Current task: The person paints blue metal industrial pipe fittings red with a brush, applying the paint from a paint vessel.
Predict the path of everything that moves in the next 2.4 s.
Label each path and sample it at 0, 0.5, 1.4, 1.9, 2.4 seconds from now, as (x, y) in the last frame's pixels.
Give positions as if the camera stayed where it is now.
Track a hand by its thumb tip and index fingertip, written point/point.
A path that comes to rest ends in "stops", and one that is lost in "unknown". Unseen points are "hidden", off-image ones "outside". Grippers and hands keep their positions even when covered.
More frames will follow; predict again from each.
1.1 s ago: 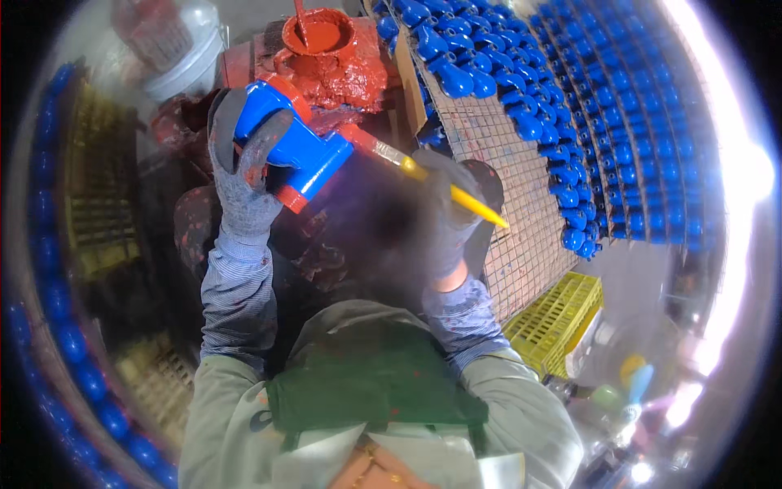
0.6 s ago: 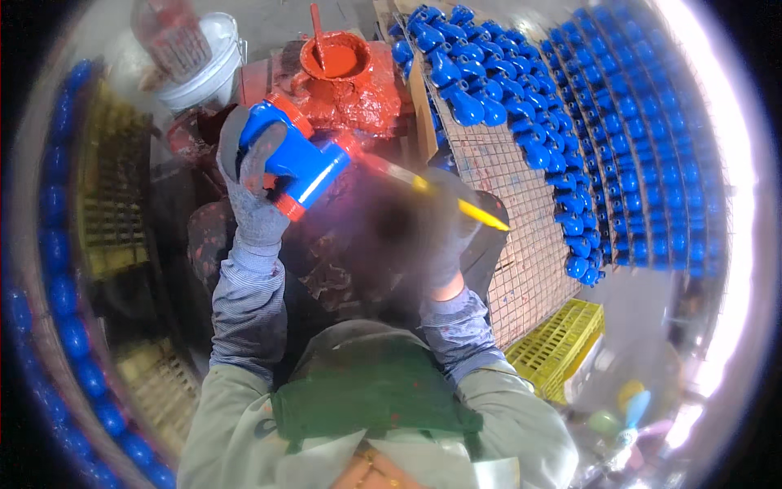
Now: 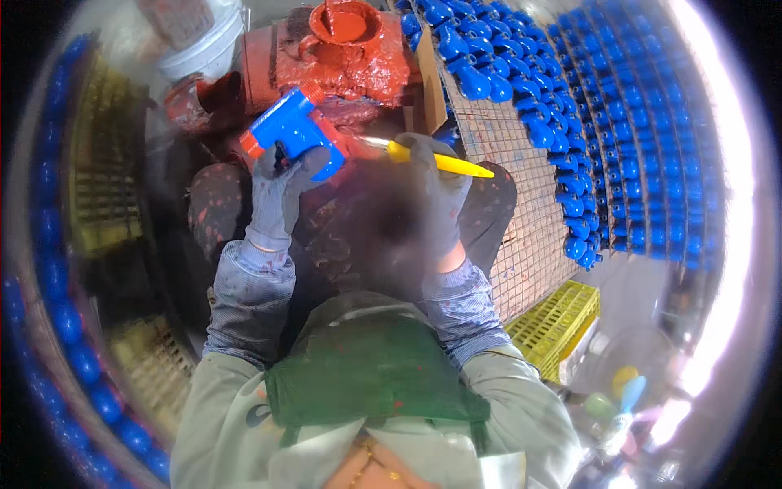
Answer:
blue pipe fitting with red rims: (297, 132) (296, 132) (321, 190) (311, 191) (35, 316)
yellow-handled paintbrush: (422, 156) (420, 177) (388, 198) (399, 179) (385, 183)
left hand: (317, 162)/(300, 130) (307, 165)/(302, 141) (319, 197)/(323, 186) (310, 195)/(309, 171) (57, 329)/(37, 310)
right hand: (405, 150)/(404, 140) (414, 173)/(409, 163) (372, 196)/(378, 179) (399, 182)/(394, 168) (395, 183)/(381, 171)

